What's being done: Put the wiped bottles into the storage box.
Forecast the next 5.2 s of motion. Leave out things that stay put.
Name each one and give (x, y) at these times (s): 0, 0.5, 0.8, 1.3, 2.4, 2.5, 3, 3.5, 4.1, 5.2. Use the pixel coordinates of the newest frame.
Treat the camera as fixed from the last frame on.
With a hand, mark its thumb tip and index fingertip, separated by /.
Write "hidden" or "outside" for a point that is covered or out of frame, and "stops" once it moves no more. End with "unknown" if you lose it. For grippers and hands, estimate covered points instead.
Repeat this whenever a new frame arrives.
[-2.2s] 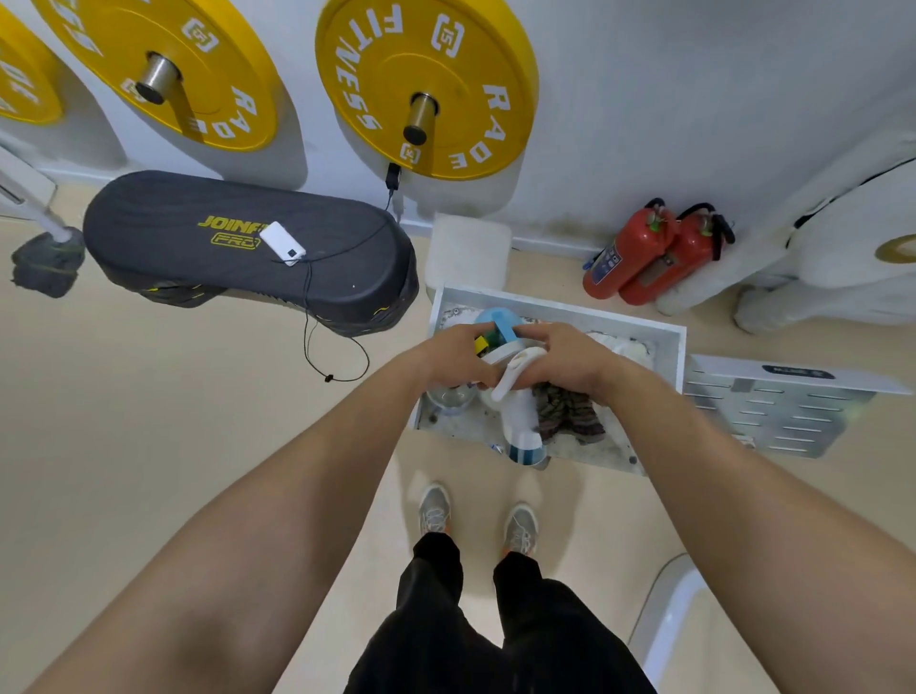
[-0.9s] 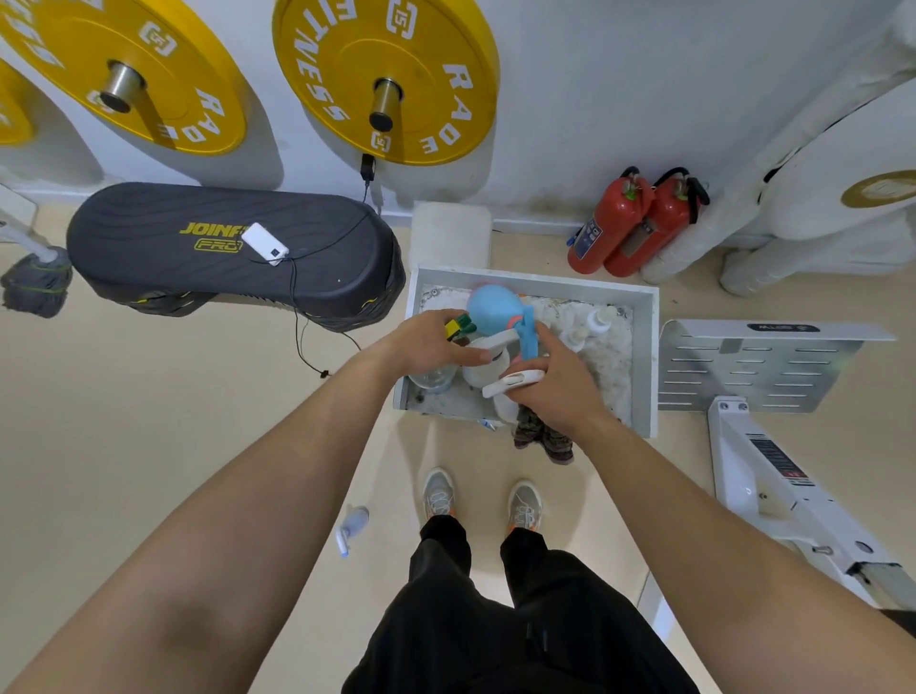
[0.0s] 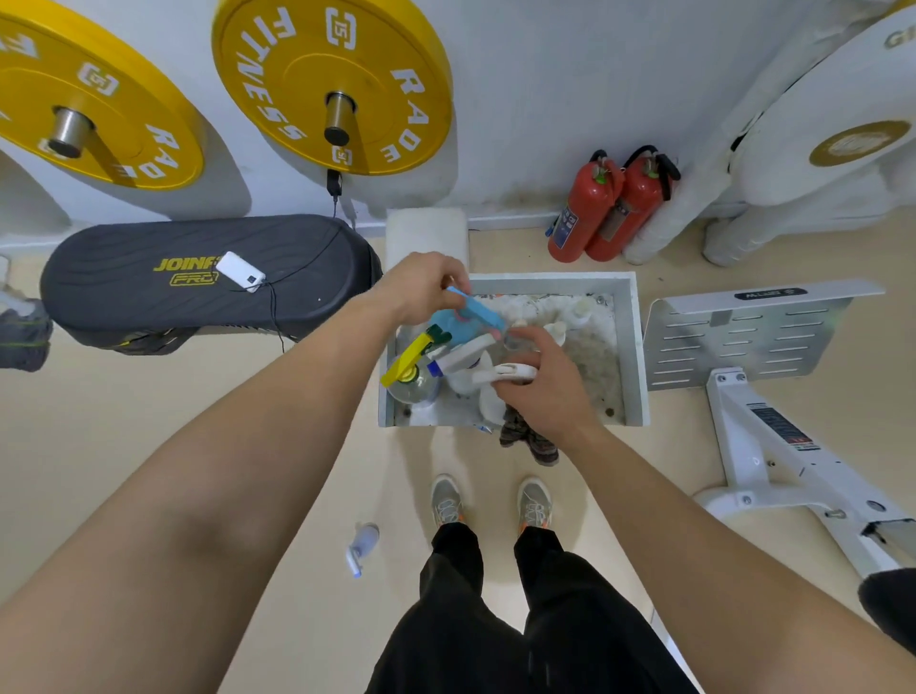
blue spray bottle with pink trigger: (464, 318) (444, 316) stops
all-white spray bottle: (498, 392) (511, 386) (516, 380) stops
pale blue spray bottle with white head: (362, 545) (362, 545) (362, 545) (362, 545) (351, 564) (355, 553) (359, 602) (479, 625) (612, 414) (583, 397)
dark striped cloth: (528, 436) (530, 446) (539, 455) (552, 542) (394, 577) (398, 570) (417, 608) (539, 676) (645, 480) (603, 500)
left hand: (463, 301)/(464, 295) (425, 297)/(431, 289) (419, 303)/(407, 272) (360, 468)/(337, 446) (358, 564)/(336, 564) (358, 555)/(347, 553) (355, 604)/(357, 595) (491, 646)/(489, 641) (607, 432)/(581, 406) (570, 439)/(579, 443)
right hand: (497, 381)/(506, 335) (511, 385)/(509, 375) (515, 394)/(539, 330) (509, 482)/(516, 458) (371, 569)/(365, 547) (375, 560)/(371, 541) (380, 598)/(369, 561) (476, 635)/(472, 619) (617, 417)/(627, 413) (592, 440)/(615, 420)

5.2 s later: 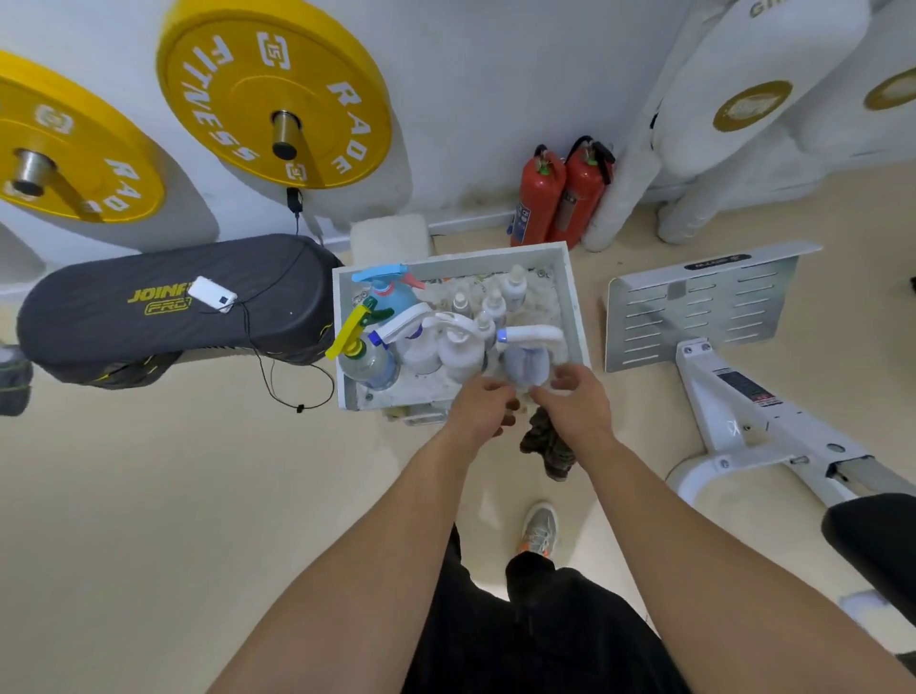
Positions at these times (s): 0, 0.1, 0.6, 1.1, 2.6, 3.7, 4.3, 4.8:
blue spray bottle with pink trigger: (391, 291) (391, 291) (391, 291) (365, 299) (350, 291) stops
white spray bottle with dark blue nozzle: (415, 342) (415, 342) (415, 342) (415, 342) (415, 342) (407, 361) (392, 354) (381, 349)
dark striped cloth: (548, 445) (546, 461) (447, 317) (424, 302) (401, 295) (438, 375) (433, 375) (424, 356)
left hand: (509, 391)/(518, 393) (498, 403)/(506, 409) (325, 361)/(310, 368) (350, 348)/(356, 330) (334, 347)/(350, 336) (364, 337)/(356, 328) (341, 341)/(338, 349) (341, 335)/(335, 339)
right hand: (531, 390)/(553, 372) (524, 404)/(534, 393) (378, 252)/(373, 262) (358, 284)/(364, 267) (341, 238)/(367, 230) (388, 348)/(395, 339) (384, 349)/(396, 339) (365, 334)/(386, 321)

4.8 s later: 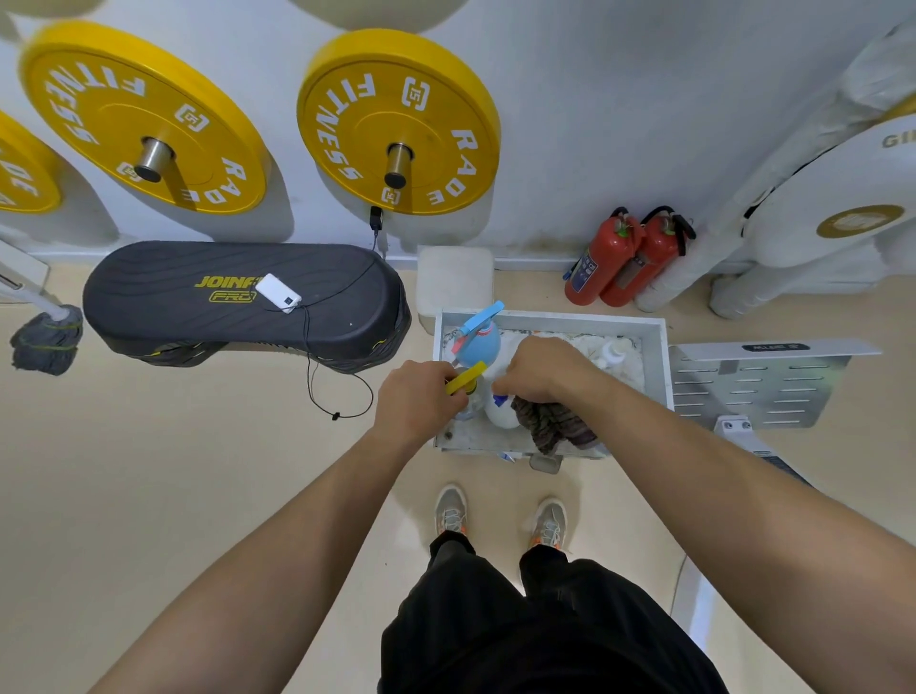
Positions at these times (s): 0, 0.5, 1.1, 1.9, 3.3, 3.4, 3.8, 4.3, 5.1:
blue spray bottle with pink trigger: (478, 339) (481, 337) (475, 334) hidden (494, 316) (489, 318) (477, 338) stops
white spray bottle with dark blue nozzle: (502, 403) (521, 348) (516, 341) stops
all-white spray bottle: (559, 409) (559, 409) (559, 409) (559, 409) (521, 397) (519, 398) (514, 383) (527, 390) (526, 401)
dark striped cloth: (554, 424) (586, 355) (577, 364) (649, 373) (569, 421) (572, 417) (548, 403) (557, 422) (572, 434)
left hand: (465, 383)/(454, 384) (478, 319)/(456, 295) (469, 322)/(450, 324) (498, 315)/(498, 299) (490, 327)/(492, 337) (484, 330)/(489, 337) (502, 381)/(508, 365) (532, 380)/(518, 383) (531, 391)/(513, 363)
right hand: (496, 390)/(522, 383) (545, 308)/(560, 315) (540, 322)/(524, 313) (575, 327)/(576, 337) (525, 377)/(545, 374) (523, 374)/(546, 369) (527, 360)/(547, 363) (548, 385)/(536, 383) (520, 399)/(517, 382)

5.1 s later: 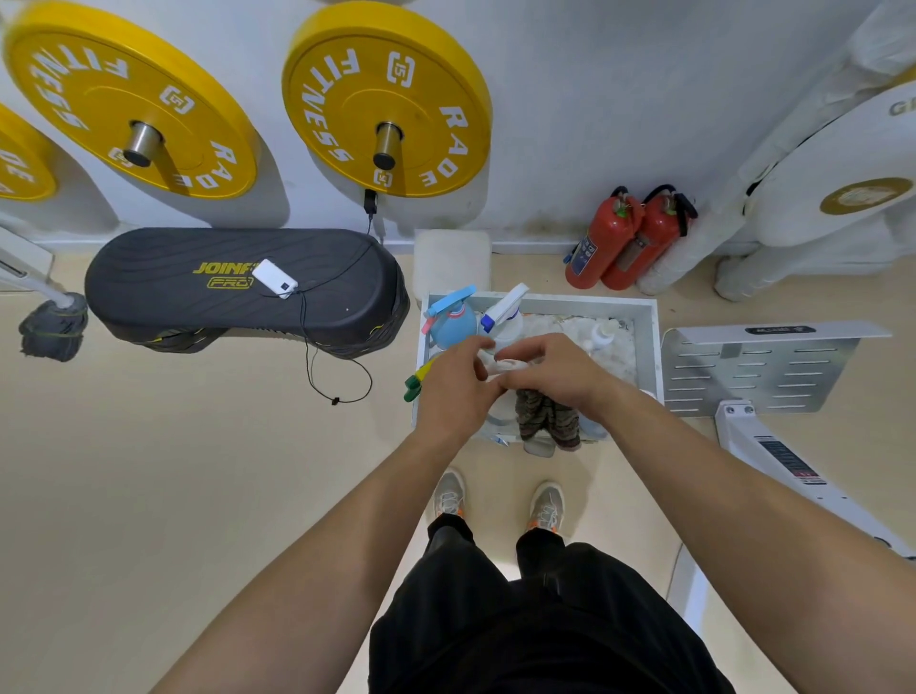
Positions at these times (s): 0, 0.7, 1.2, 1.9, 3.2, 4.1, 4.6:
all-white spray bottle: (504, 384) (508, 373) (507, 370) (530, 372) (518, 371) stops
pale blue spray bottle with white head: (601, 413) (601, 413) (601, 413) (601, 413) (612, 280) (569, 307) (558, 321)
dark striped cloth: (548, 416) (558, 409) (555, 406) (641, 392) (679, 367) (605, 360) (596, 347)
left hand: (509, 373)/(491, 346) (513, 366)/(488, 371) (513, 363)/(488, 371) (542, 350)/(535, 364) (600, 246)/(599, 247) (573, 292)/(550, 285) (555, 316)/(542, 308)
right hand: (496, 381)/(494, 364) (522, 361)/(509, 348) (522, 358)/(507, 341) (603, 328)/(598, 334) (667, 310)/(654, 289) (602, 318)/(587, 298) (592, 302)/(579, 304)

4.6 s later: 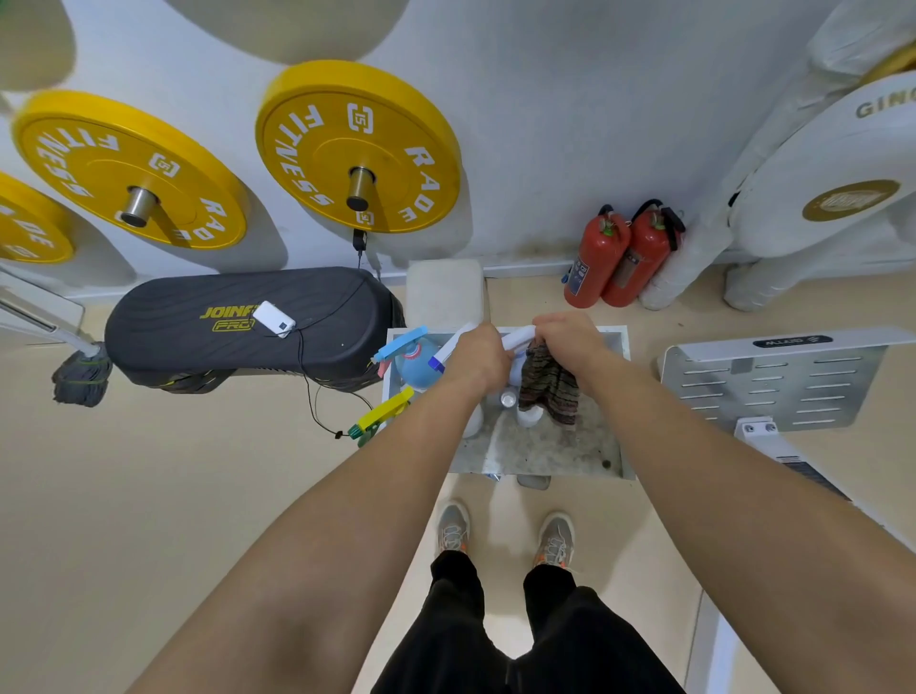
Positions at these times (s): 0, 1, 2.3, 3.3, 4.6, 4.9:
dark striped cloth: (550, 384) (550, 371) (615, 426) (593, 414) (620, 394) (630, 417)
small white bottle: (536, 395) (536, 395) (536, 395) (559, 374) (601, 344) (599, 345)
small slim white bottle: (508, 399) hidden (511, 386) (538, 395) (557, 388) (562, 384)
small white bottle: (530, 414) (530, 414) (531, 408) (552, 411) (573, 405) (576, 401)
left hand: (505, 354)/(494, 344) (533, 434)/(512, 407) (553, 422)/(496, 385) (561, 420)/(534, 388) (583, 416)/(558, 383) (591, 412)/(564, 379)
right hand: (542, 337)/(529, 339) (511, 324)/(522, 341) (574, 390)/(590, 347) (561, 383)/(558, 352) (601, 339)/(596, 334) (616, 375)/(620, 352)

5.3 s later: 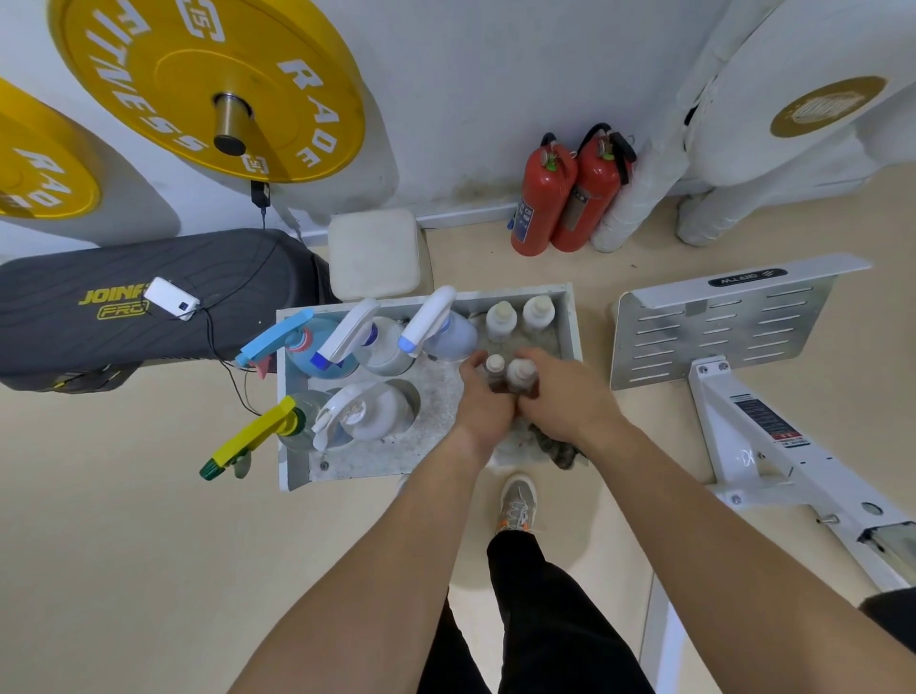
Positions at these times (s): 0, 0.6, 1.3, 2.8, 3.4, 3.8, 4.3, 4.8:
dark striped cloth: (555, 445) (565, 424) (563, 424) (546, 418) (561, 459) (455, 542) (378, 574) (399, 615)
small slim white bottle: (494, 369) (518, 351) (508, 351) (510, 343) stops
small white bottle: (522, 376) (549, 346) (547, 348) (540, 342) stops
left hand: (528, 397)/(491, 358) (523, 383)/(518, 344) (505, 332)/(520, 347) (505, 344)/(520, 347) (538, 386)/(555, 412) (447, 480)/(433, 504) (366, 586)/(354, 550) (417, 574)/(406, 599)
right hand: (522, 395)/(513, 364) (547, 346)/(542, 353) (544, 343)/(541, 337) (530, 347)/(548, 335) (564, 377)/(576, 380) (429, 525)/(433, 510) (411, 550)/(380, 545) (422, 632)/(411, 576)

